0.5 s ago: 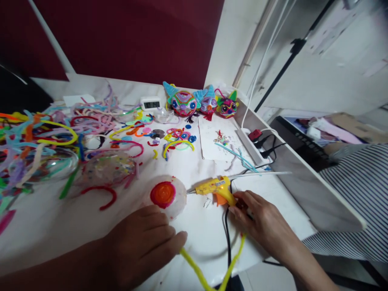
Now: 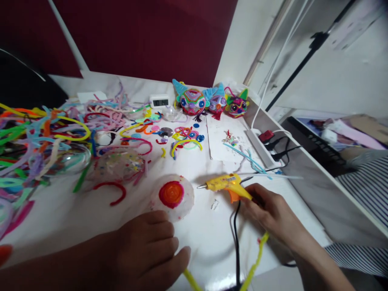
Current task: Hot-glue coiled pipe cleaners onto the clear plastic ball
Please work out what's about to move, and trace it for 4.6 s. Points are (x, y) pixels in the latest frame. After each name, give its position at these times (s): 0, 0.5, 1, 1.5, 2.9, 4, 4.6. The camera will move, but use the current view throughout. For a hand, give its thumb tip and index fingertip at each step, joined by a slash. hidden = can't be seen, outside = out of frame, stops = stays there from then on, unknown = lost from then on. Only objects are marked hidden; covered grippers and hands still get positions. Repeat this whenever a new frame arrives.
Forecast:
yellow hot glue gun: (229, 184) (264, 163) (316, 105) hidden (224, 189) stops
left hand: (176, 259)/(187, 260) (181, 265)/(187, 265) (178, 267)/(171, 271) (179, 268)/(173, 268) (180, 270)/(188, 261) (176, 214)/(178, 196) (171, 212)/(179, 183)
right hand: (239, 197)/(240, 198) (268, 176)/(264, 170) (306, 137)/(297, 132) unknown

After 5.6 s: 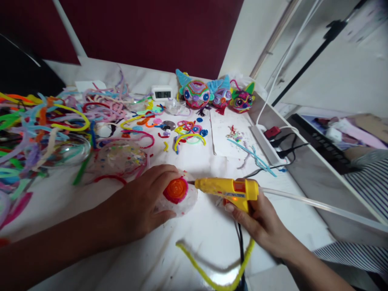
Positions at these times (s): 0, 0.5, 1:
yellow hot glue gun: (232, 190) (225, 185) (230, 190)
right hand: (229, 206)/(232, 187) (224, 200)/(226, 192) (228, 206)/(229, 190)

